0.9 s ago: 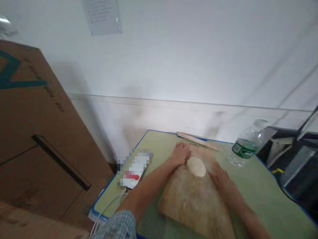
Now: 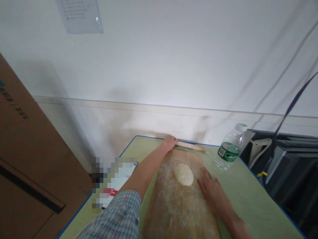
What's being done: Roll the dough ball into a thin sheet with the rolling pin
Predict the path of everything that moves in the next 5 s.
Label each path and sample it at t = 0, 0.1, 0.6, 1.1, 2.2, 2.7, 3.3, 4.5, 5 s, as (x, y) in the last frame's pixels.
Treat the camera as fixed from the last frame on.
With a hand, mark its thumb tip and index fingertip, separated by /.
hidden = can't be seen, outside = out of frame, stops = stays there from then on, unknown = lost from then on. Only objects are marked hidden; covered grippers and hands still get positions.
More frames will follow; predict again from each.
wooden rolling pin: (185, 144) (186, 145) (180, 143) (172, 142) (175, 159) (183, 160) (186, 171) (184, 168) (183, 166)
left hand: (173, 144)/(176, 142) (175, 143)/(176, 143) (172, 143)/(173, 143) (161, 147)/(160, 143) (165, 167)/(162, 160) (172, 166)/(167, 159) (176, 175)/(165, 164) (177, 171)/(168, 169) (174, 174)/(164, 167)
right hand: (201, 181)/(198, 172) (200, 181)/(198, 171) (199, 179)/(197, 170) (201, 175)/(201, 166) unknown

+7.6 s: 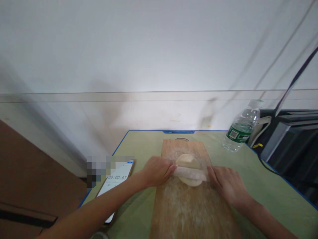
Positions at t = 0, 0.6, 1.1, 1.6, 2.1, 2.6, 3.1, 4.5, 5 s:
wooden rolling pin: (190, 173) (189, 181) (192, 190) (193, 170) (190, 162) (188, 154) (188, 153) (187, 151) (188, 149)
piece of dough: (189, 170) (190, 173) (190, 171) (191, 175) (190, 165) (189, 163) (189, 162) stops
left hand: (176, 167)/(168, 172) (180, 187)/(172, 178) (184, 222)/(174, 187) (176, 175)/(175, 169) (182, 156)/(172, 162) (178, 148)/(174, 153) (181, 145)/(178, 144) (181, 140)/(178, 135) (179, 138)/(176, 134)
right hand: (208, 169)/(210, 179) (208, 178)/(208, 184) (209, 201)/(211, 194) (210, 179)/(212, 175) (198, 162)/(205, 164) (195, 149)/(202, 157) (196, 147)/(194, 146) (194, 142)/(190, 139) (195, 139)/(193, 138)

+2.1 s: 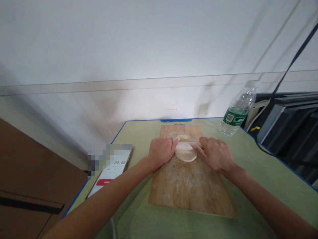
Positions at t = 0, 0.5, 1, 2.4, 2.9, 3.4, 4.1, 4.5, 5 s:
wooden rolling pin: (186, 146) (184, 140) (184, 139) (184, 137) (184, 136) (183, 134) (183, 132) (184, 131) (183, 129)
left hand: (178, 140)/(169, 147) (174, 134)/(171, 139) (177, 131)/(174, 131) (177, 127)/(174, 123) (175, 125)/(173, 122) (173, 123)/(171, 122) (173, 119)/(170, 121) stops
right hand: (193, 144)/(201, 148) (191, 134)/(198, 142) (192, 132)/(190, 133) (190, 128)/(187, 127) (192, 125)/(190, 125) (192, 123)/(192, 126) (190, 119)/(192, 125) (189, 117)/(191, 123) (189, 118)/(190, 123)

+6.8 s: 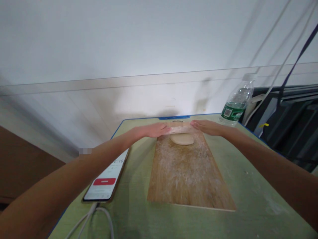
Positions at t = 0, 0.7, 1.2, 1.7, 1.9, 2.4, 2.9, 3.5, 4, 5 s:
wooden rolling pin: (180, 130) (179, 129) (180, 131) (182, 135) (181, 137) (182, 140) (183, 142) (183, 144) (182, 148) (183, 158)
left hand: (173, 128)/(169, 135) (169, 124)/(173, 127) (170, 124)/(172, 126) (168, 128)/(168, 128) (168, 129)/(168, 130) (168, 132)/(169, 132) (168, 136)/(169, 127) (169, 142)/(167, 133) (170, 153)/(166, 139) (170, 181)/(166, 154)
right hand: (189, 125)/(187, 127) (190, 122)/(185, 121) (193, 125)/(190, 122) (198, 130)/(194, 126) (198, 133)/(194, 129) (199, 138)/(195, 135) (199, 143)/(195, 138) (200, 151)/(197, 141) (202, 160)/(198, 146) (210, 175)/(202, 157)

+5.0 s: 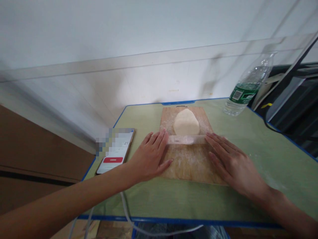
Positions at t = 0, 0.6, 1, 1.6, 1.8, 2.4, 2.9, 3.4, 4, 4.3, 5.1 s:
wooden rolling pin: (185, 140) (182, 151) (210, 115) (226, 102) (225, 102) (215, 108) (219, 105) (214, 112) (208, 111) (210, 109) (214, 109)
piece of dough: (186, 125) (186, 127) (186, 126) (186, 111) (175, 137) (174, 138) (184, 146) (184, 146) (182, 147) (185, 148) (186, 145)
left hand: (172, 160)/(169, 136) (177, 119)/(171, 126) (181, 122)/(175, 121) (182, 113)/(186, 98) (185, 127)/(178, 125) (194, 130)/(181, 131) (210, 140)/(205, 133) (205, 141)/(198, 132) (198, 159)/(200, 152) (204, 166)/(206, 153) (209, 156)/(207, 139)
right hand: (212, 155)/(204, 139) (209, 150)/(202, 143) (231, 132)/(232, 125) (240, 126)/(242, 122) (239, 126)/(240, 122) (232, 128)/(232, 124) (235, 126)/(235, 122) (229, 129)/(229, 126) (227, 129)/(226, 125) (229, 127)/(229, 124) (231, 126)/(231, 124)

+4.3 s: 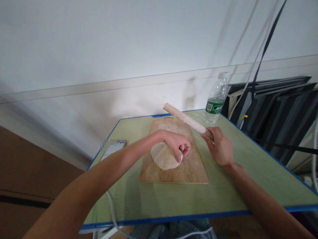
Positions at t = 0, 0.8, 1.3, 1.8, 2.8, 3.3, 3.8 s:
wooden rolling pin: (188, 120) (190, 120) (175, 137) (172, 147) (172, 140) (173, 137) (175, 134)
piece of dough: (166, 155) (170, 152) (168, 155) (170, 154) (172, 154) (174, 155) (176, 156)
left hand: (182, 168)/(184, 157) (188, 160)/(188, 146) (164, 167)/(165, 144) (165, 143)/(161, 141) (167, 130)/(165, 128) (165, 124)/(165, 126) (164, 118)/(164, 126)
right hand: (203, 134)/(203, 132) (204, 134)/(205, 131) (192, 144)/(193, 140) (181, 148)/(183, 140) (179, 135)/(177, 131) (178, 129)/(176, 127) (178, 122)/(178, 121)

